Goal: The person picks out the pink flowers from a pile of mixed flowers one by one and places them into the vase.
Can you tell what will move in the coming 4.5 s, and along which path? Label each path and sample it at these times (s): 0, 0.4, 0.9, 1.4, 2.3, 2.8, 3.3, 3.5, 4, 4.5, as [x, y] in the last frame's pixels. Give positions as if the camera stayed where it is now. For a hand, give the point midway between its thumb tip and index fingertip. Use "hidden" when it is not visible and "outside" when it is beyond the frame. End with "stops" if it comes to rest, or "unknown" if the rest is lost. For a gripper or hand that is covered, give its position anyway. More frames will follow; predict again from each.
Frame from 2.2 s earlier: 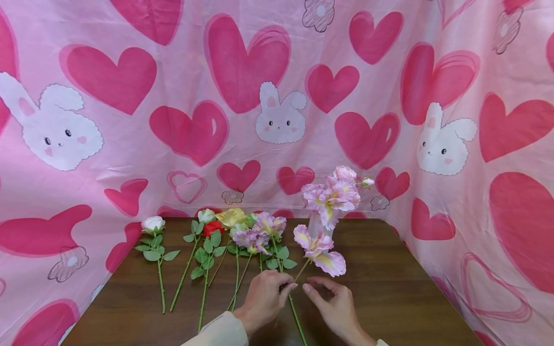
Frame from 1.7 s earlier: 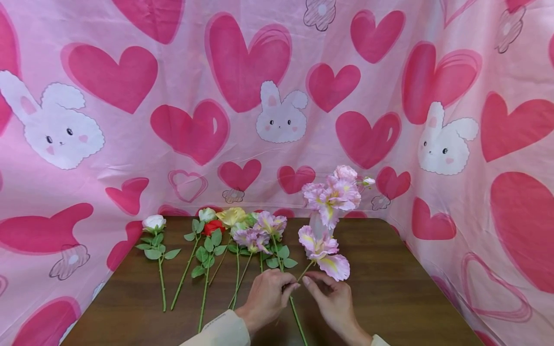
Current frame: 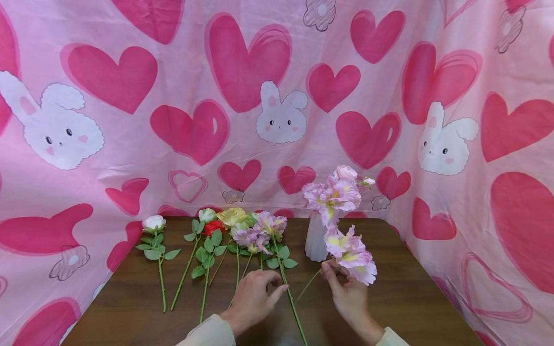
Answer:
pink iris flower: [349, 254] [360, 250] [383, 242] [399, 232] [381, 212] [367, 209] [354, 205] [350, 203] [342, 202] [341, 202]
left hand: [286, 290] [278, 290] [271, 290] stops
right hand: [325, 270] [336, 260] [360, 243] [373, 225] [363, 209] unknown

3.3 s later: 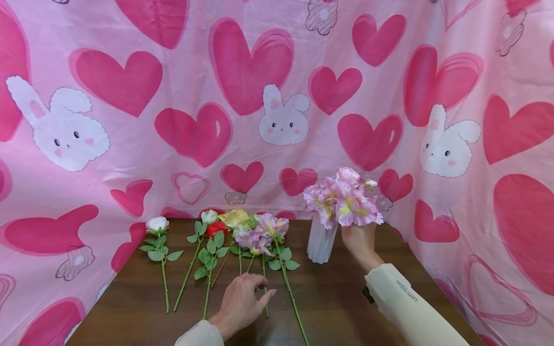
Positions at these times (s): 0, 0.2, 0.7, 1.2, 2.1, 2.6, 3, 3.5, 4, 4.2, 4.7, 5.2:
pink iris flower: [356, 207] [352, 205] [344, 203] stops
left hand: [271, 294] [271, 294] [270, 295] [271, 293] [269, 293] [265, 292] [255, 287] [244, 285] [242, 288] [242, 289] [241, 292] [237, 292]
right hand: [341, 203] [342, 207] [337, 212] [337, 217] [327, 243] [323, 261] [321, 274] [323, 281] [322, 284] stops

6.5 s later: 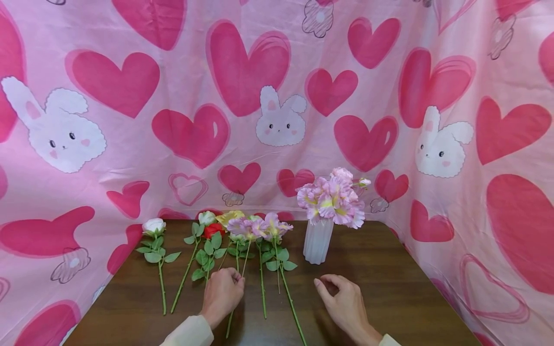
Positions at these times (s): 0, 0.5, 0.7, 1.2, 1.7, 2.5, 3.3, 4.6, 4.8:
pink iris flower: [248, 228] [255, 222] [260, 224] [268, 229] [276, 236] [287, 244] [302, 250] [318, 258] [321, 260]
left hand: [242, 286] [247, 284] [250, 287] [258, 295] [264, 305] [271, 314] [279, 317] [287, 317] [288, 318]
right hand: [317, 284] [318, 284] [318, 284] [318, 285] [316, 287] [313, 290] [305, 292] [301, 289] [302, 288]

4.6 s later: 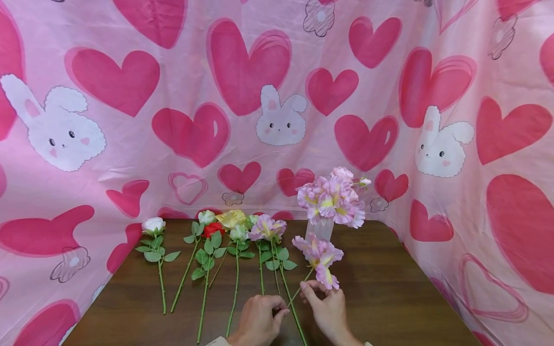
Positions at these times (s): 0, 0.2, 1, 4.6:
pink iris flower: [319, 258] [321, 259] [326, 262] [347, 214]
left hand: [287, 317] [288, 317] [290, 312] [266, 300]
right hand: [301, 288] [302, 288] [307, 286] [343, 218]

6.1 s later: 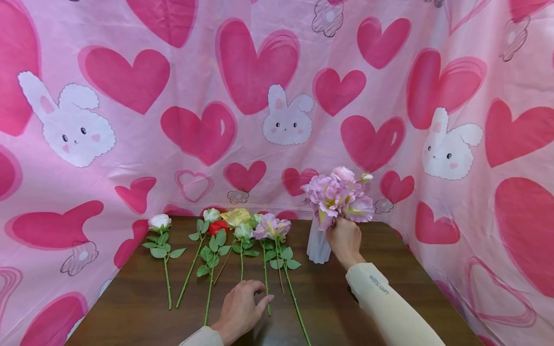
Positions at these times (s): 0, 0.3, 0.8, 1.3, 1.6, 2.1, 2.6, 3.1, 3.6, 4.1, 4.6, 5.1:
left hand: [270, 300] [269, 300] [269, 300] [268, 299] [267, 299] [264, 299] [268, 291] [271, 285] [276, 280] [278, 282] stops
right hand: [334, 225] [333, 227] [331, 229] [324, 249] [320, 262] [318, 281] [318, 289] [318, 295] stops

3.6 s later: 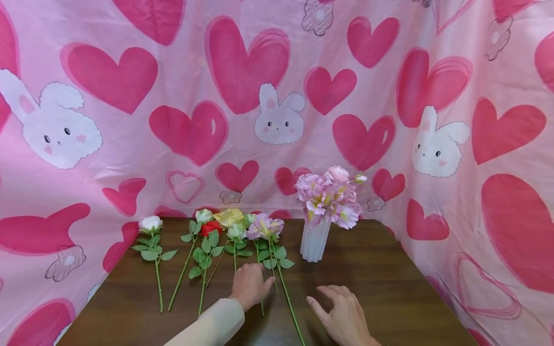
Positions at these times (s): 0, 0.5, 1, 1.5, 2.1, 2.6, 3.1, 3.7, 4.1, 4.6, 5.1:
pink iris flower: [264, 227] [264, 227] [264, 227] [264, 226] [263, 224] [264, 216] [267, 214] [269, 220] [272, 225] [281, 234] [288, 242]
left hand: [269, 280] [272, 282] [275, 279] [276, 283] [270, 281] [266, 278] [265, 282] [260, 291] [258, 299] [258, 308] [260, 315]

